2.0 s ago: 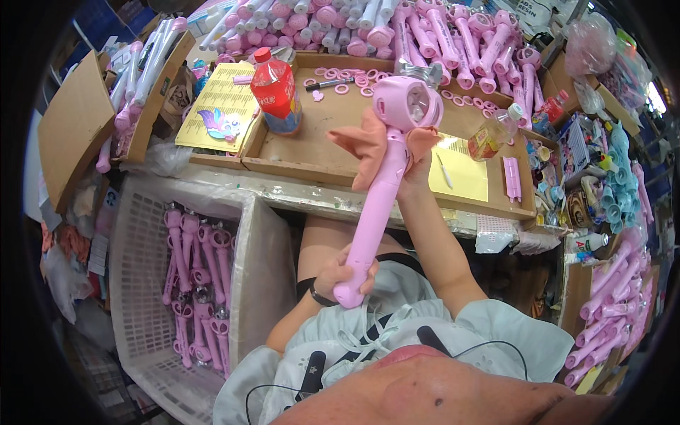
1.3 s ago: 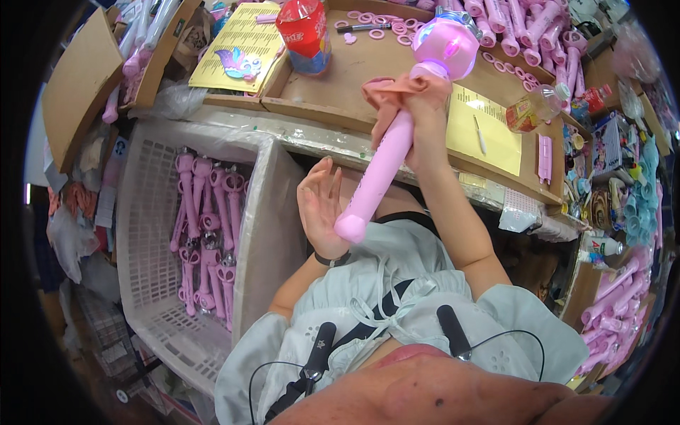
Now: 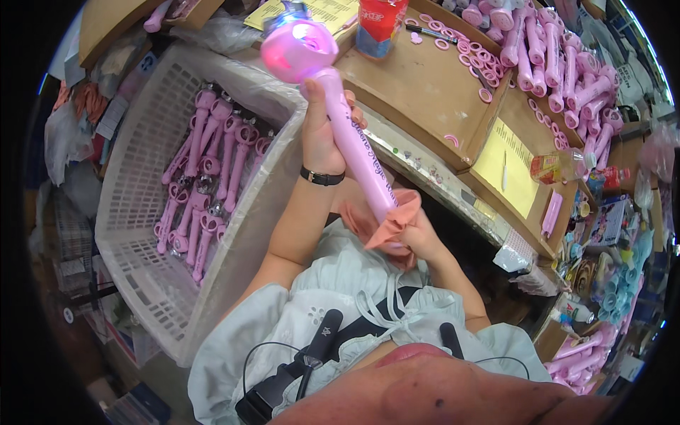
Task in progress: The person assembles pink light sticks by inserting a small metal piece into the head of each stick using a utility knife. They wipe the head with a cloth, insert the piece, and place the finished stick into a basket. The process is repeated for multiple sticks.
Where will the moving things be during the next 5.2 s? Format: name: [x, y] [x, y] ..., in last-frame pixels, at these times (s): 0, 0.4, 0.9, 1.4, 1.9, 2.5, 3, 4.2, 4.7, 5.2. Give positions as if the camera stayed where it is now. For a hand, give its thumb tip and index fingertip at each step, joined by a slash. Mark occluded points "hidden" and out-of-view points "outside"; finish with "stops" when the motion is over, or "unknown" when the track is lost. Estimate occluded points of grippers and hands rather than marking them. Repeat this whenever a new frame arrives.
pink light stick with silver crown: [337, 115] [338, 114] [398, 174] [403, 180] [398, 184] [394, 198] [394, 187] [380, 167] [379, 169] [385, 174]
orange cloth: [389, 225] [430, 198] [454, 123] [461, 129] [461, 132] [468, 147] [455, 176] [417, 157] [431, 151] [456, 143]
left hand: [303, 84]/[342, 80] [320, 87]/[351, 95] [405, 186]/[388, 135] [406, 202]/[400, 152] [398, 210]/[404, 168] [362, 188]/[410, 207] [402, 201]/[400, 159] [381, 158]/[380, 143] [385, 160]/[378, 148] [379, 155]/[389, 145]
right hand: [391, 233]/[380, 204] [473, 184]/[447, 173] [454, 108]/[445, 95] [459, 126]/[458, 107] [453, 134]/[454, 112] [460, 143]/[449, 126] [459, 160]/[459, 129] [397, 147]/[388, 138] [411, 146]/[419, 118] [459, 144]/[463, 124]

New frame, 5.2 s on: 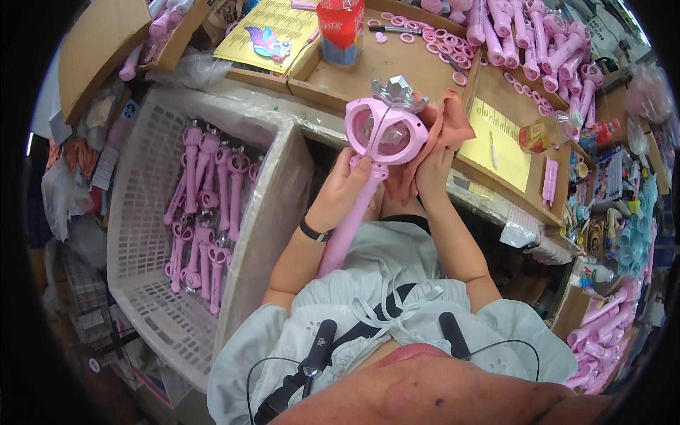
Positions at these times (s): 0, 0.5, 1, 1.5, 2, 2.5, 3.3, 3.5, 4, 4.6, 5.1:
pink light stick with silver crown: [372, 176] [365, 182] [353, 174] [375, 157] [379, 146] [387, 143] [388, 142] [389, 142] [390, 142] stops
orange cloth: [438, 132] [444, 120] [439, 110] stops
utility knife with yellowish handle: hidden hidden hidden [469, 204] [432, 148] [422, 142] [422, 145] [422, 145] [423, 146] [425, 149] [427, 151]
left hand: [362, 159]/[371, 147] [338, 147]/[390, 165] [334, 137]/[379, 143] [358, 116]/[396, 136] [375, 114]/[387, 126] [382, 123]/[388, 125] [381, 122]/[389, 124] unknown
right hand: [439, 132]/[441, 111] [441, 112]/[438, 92] [472, 164]/[482, 151] [475, 212]/[479, 203] [433, 156]/[431, 146] [420, 144]/[418, 143] [419, 148]/[419, 146] stops

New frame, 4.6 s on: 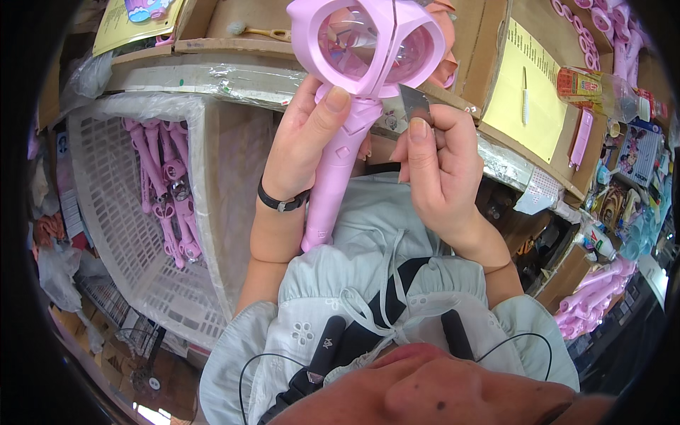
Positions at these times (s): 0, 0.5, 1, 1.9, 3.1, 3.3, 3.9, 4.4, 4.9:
utility knife with yellowish handle: [420, 118] [423, 119] [411, 114] [409, 111] [418, 122] [407, 133] [405, 130] stops
left hand: [337, 90]/[354, 69] [350, 97]/[358, 67] [342, 89]/[348, 63] [334, 87]/[348, 69] stops

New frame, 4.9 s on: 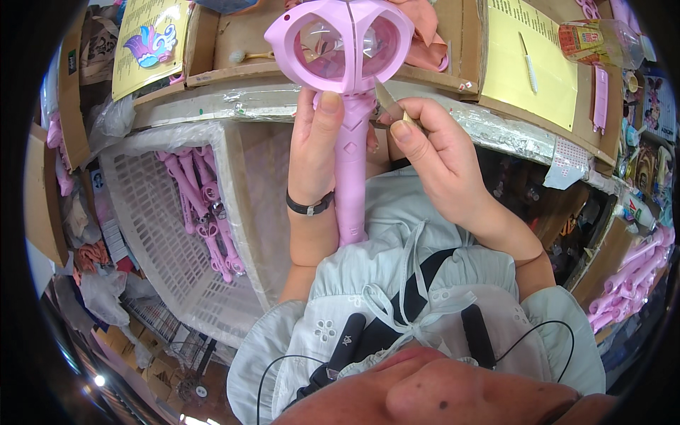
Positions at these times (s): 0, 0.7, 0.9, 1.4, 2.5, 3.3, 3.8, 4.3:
utility knife with yellowish handle: [403, 117] [410, 114] [413, 114] [419, 114] [410, 118] [406, 116] [407, 114] [455, 104]
right hand: [398, 124]/[386, 113] [394, 129]/[407, 100] [397, 128]/[409, 100] [434, 119]/[395, 107] [418, 123]/[390, 109] [392, 130]/[402, 110] [391, 125]/[405, 107] [461, 108]/[435, 90]

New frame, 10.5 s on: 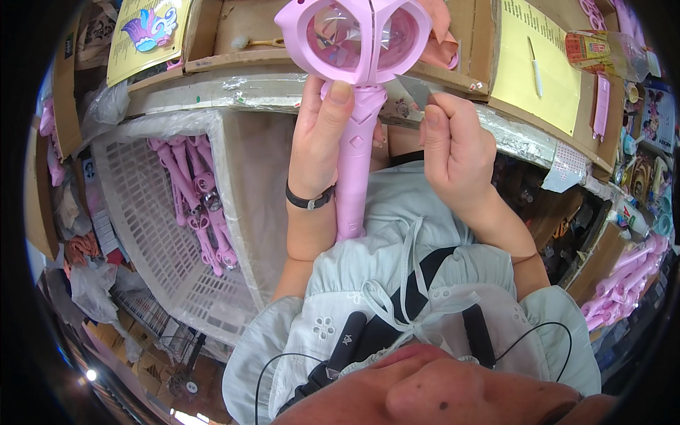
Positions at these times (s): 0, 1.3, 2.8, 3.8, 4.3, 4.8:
utility knife with yellowish handle: [427, 103] [424, 99] [426, 101] [428, 108] [427, 107] [416, 113]
right hand: [418, 113]/[424, 105] [418, 110]/[422, 100] [431, 103]/[420, 111] [413, 119]/[426, 96] [414, 119]/[423, 97] [394, 127]/[413, 103]

